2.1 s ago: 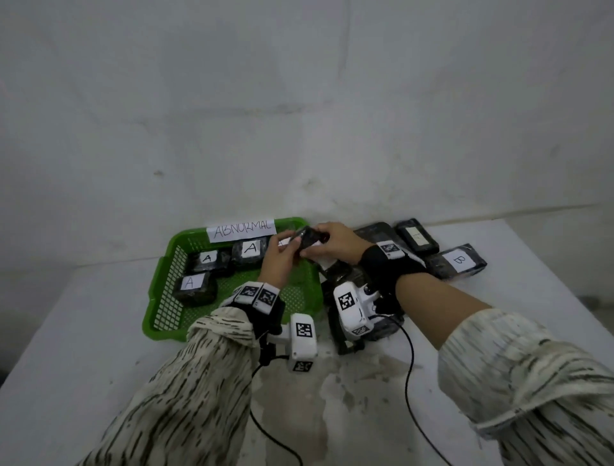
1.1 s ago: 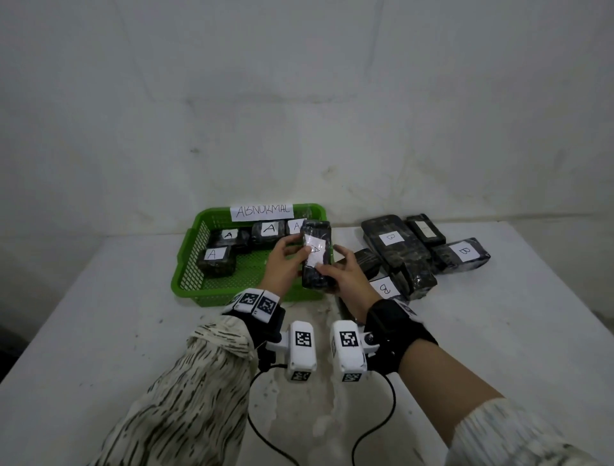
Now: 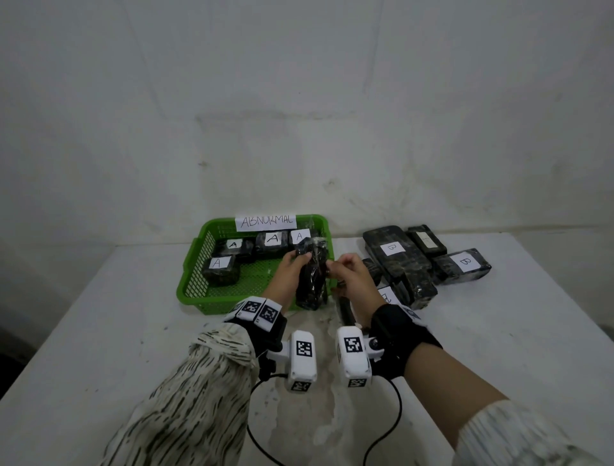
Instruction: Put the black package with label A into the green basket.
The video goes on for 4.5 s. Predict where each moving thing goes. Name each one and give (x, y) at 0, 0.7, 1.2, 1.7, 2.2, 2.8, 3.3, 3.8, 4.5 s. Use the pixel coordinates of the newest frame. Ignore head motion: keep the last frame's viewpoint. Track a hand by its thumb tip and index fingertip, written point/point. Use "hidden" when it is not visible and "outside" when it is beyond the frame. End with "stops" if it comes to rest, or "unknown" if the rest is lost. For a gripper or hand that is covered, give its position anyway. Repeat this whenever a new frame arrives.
slim black package labeled A: (312, 273) (317, 275) (319, 270) (312, 259) (315, 275) (307, 262) (317, 264) (307, 275) (312, 272)
left hand: (309, 254)/(310, 253) (313, 253)/(317, 256) (318, 267)/(313, 253) (307, 270)/(293, 248) (315, 258)/(300, 245) (312, 275)/(291, 235) (302, 247)/(303, 248) (308, 258)/(310, 254) (312, 270)/(297, 243)
right hand: (326, 262)/(334, 264) (317, 269)/(318, 259) (317, 282)/(321, 254) (312, 272)/(318, 262) (317, 278)/(326, 271) (311, 286)/(314, 263) (320, 268)/(319, 260) (312, 261)/(312, 255) (312, 285)/(314, 254)

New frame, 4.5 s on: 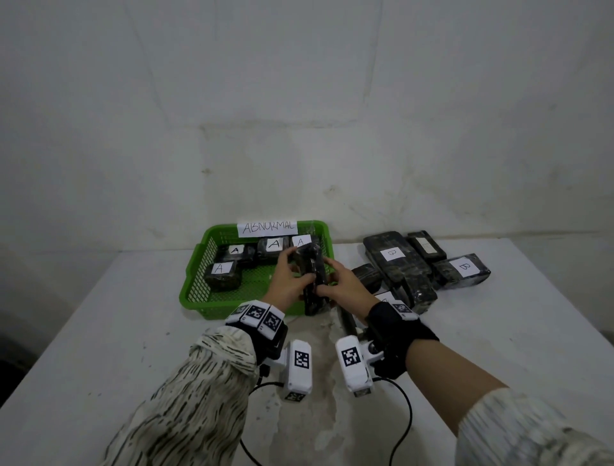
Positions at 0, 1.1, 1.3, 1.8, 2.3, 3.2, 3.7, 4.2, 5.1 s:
slim black package labeled A: (313, 277) (301, 259) (317, 259) (328, 264) (321, 258) (288, 266) (259, 263) (259, 269) (262, 270)
left hand: (313, 274)/(298, 248) (300, 261)/(282, 237) (307, 260)/(304, 235) (327, 254)/(325, 248) (317, 250)/(318, 236) (269, 255)/(256, 257) (200, 271)/(181, 261) (202, 280)/(183, 266) (308, 279)/(290, 261)
right hand: (313, 289)/(315, 259) (316, 289)/(313, 251) (318, 289)/(319, 259) (326, 288)/(321, 256) (321, 287)/(321, 256) (304, 266)/(311, 256) (277, 265)/(276, 267) (280, 267)/(278, 272) (339, 252)/(346, 233)

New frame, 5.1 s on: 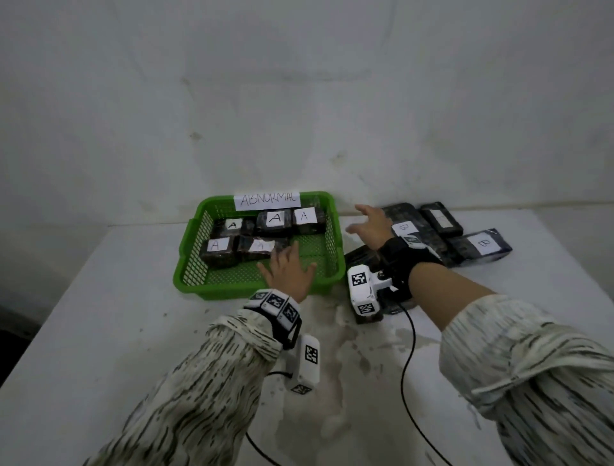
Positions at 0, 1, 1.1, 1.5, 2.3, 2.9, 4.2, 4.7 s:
thick black package labeled A: (361, 258) (373, 245) (378, 238) (372, 251) (344, 261) (335, 250) (326, 238) (337, 236)
left hand: (314, 260)/(294, 239) (336, 283)/(328, 266) (334, 278)/(325, 263) (344, 236)/(333, 216) (332, 232)/(323, 215) (328, 233)/(317, 213) (334, 228)/(320, 216) (318, 225)/(327, 214)
right hand: (347, 229)/(355, 208) (366, 247)/(381, 232) (367, 235)/(383, 226) (367, 227)/(355, 249) (342, 226)/(324, 239) (333, 227)/(322, 231) (341, 262)/(340, 221) (339, 221)/(335, 226)

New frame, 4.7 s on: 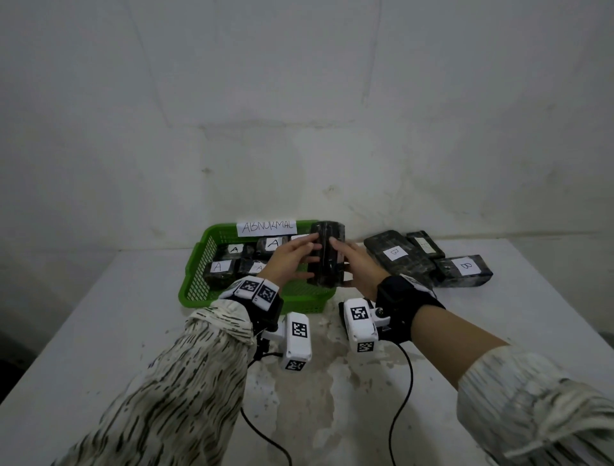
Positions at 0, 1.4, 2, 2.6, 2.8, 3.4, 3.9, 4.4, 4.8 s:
thick black package labeled A: (326, 254) (319, 248) (320, 257) (318, 263) (318, 255) (315, 247) (317, 249) (306, 268) (316, 269)
left hand: (310, 244)/(318, 235) (315, 248)/(307, 229) (303, 269)/(305, 241) (314, 240)/(306, 228) (314, 239)/(304, 224) (309, 259)/(304, 237) (308, 241)/(302, 237) (302, 252)/(285, 245) (312, 251)/(308, 243)
right hand: (328, 241)/(326, 246) (314, 254)/(313, 238) (335, 230)/(336, 241) (319, 240)/(322, 241) (320, 247)/(321, 239) (313, 262)/(317, 240) (304, 280)/(317, 229) (322, 259)/(319, 253) (313, 247)/(315, 251)

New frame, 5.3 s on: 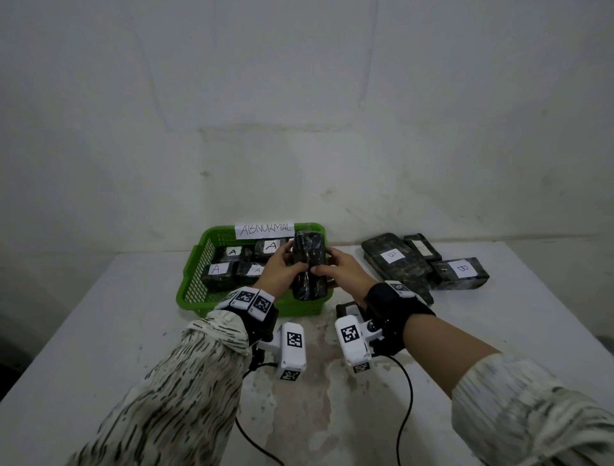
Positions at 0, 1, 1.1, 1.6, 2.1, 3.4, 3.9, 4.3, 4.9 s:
left hand: (307, 266)/(297, 243) (301, 274)/(309, 241) (305, 260)/(305, 237) (310, 262)/(308, 243) (304, 257)/(305, 242) (298, 240)/(303, 244) (306, 258)/(311, 250) (307, 267)/(309, 252) (286, 238)/(302, 252)
right hand: (312, 270)/(314, 249) (312, 262)/(312, 244) (312, 264)/(311, 243) (312, 265)/(310, 245) (309, 265)/(310, 246) (305, 258)/(304, 231) (313, 256)/(303, 251) (308, 264)/(304, 252) (314, 291)/(306, 262)

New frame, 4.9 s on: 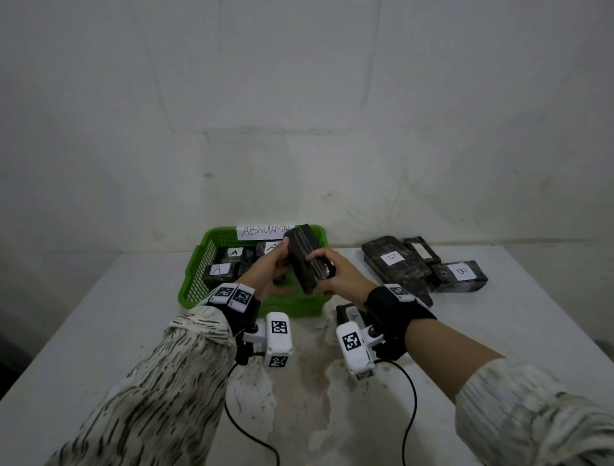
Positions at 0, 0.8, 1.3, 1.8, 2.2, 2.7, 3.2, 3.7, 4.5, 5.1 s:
slim black package labeled A: (247, 269) (247, 269) (247, 269) (247, 269) (247, 269) (247, 269) (247, 269) (255, 267) (263, 270) (263, 270)
thick black package labeled A: (307, 258) (301, 254) (298, 259) (290, 273) (293, 266) (277, 278) (227, 289) stops
left hand: (288, 238)/(303, 252) (274, 253)/(278, 245) (296, 279)/(283, 257) (267, 271)/(263, 266) (261, 284)/(256, 280) (238, 291)/(222, 289) (215, 297)/(193, 281) (217, 300)/(203, 289) (333, 311)/(322, 285) (325, 320)/(323, 286)
right hand: (315, 291)/(308, 262) (328, 252)/(323, 243) (294, 257)/(294, 250) (300, 277)/(296, 270) (298, 261)/(313, 260) (280, 267)/(288, 271) (230, 290)/(237, 288) (265, 268)/(268, 263) (350, 314)/(361, 297) (351, 337)/(348, 308)

